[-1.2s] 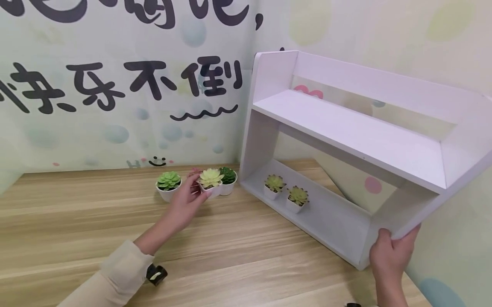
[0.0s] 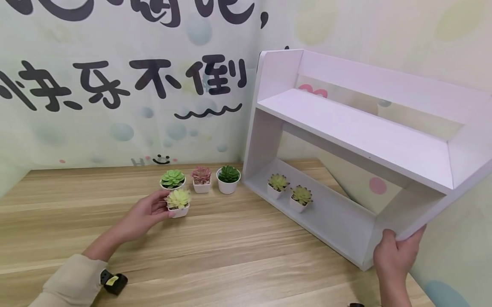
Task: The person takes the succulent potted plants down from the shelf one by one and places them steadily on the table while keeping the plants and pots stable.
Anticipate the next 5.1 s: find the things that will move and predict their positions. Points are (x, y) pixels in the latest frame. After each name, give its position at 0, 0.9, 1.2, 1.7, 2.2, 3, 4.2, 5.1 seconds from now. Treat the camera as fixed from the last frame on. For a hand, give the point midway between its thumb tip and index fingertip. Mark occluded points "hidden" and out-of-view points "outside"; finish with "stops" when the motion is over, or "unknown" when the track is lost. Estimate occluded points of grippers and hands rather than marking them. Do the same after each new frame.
left hand: (174, 202) (170, 205) (172, 203) (172, 180) (222, 191) (261, 185) (278, 185) (277, 186)

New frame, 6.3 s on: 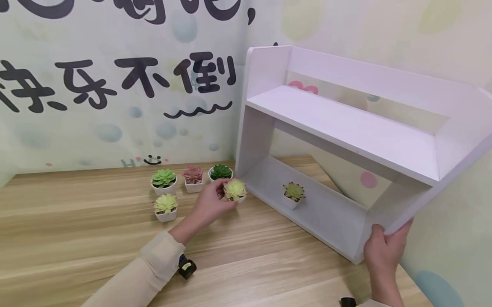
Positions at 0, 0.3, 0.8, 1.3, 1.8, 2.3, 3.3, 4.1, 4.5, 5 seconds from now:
pale green succulent in square white pot: (234, 191) (223, 197) (212, 201) (208, 206) stops
left hand: (234, 191) (223, 195) (213, 201) (208, 204) (205, 206) (205, 205) (244, 189) (280, 193) (287, 194) (292, 194)

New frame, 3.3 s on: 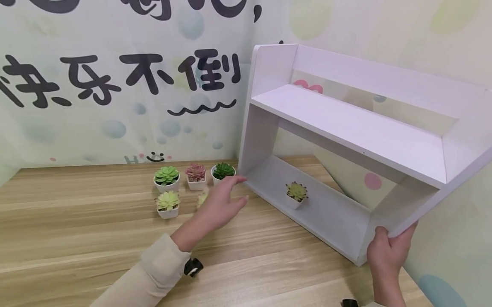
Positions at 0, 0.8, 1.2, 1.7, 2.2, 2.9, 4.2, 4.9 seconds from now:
pale green succulent in square white pot: (296, 194) (296, 194) (296, 195) (296, 194) (295, 194) (285, 191) (254, 203) (248, 204)
left hand: (247, 187) (283, 193) (290, 194) (295, 194) (295, 194) (284, 192) (253, 202) (244, 208)

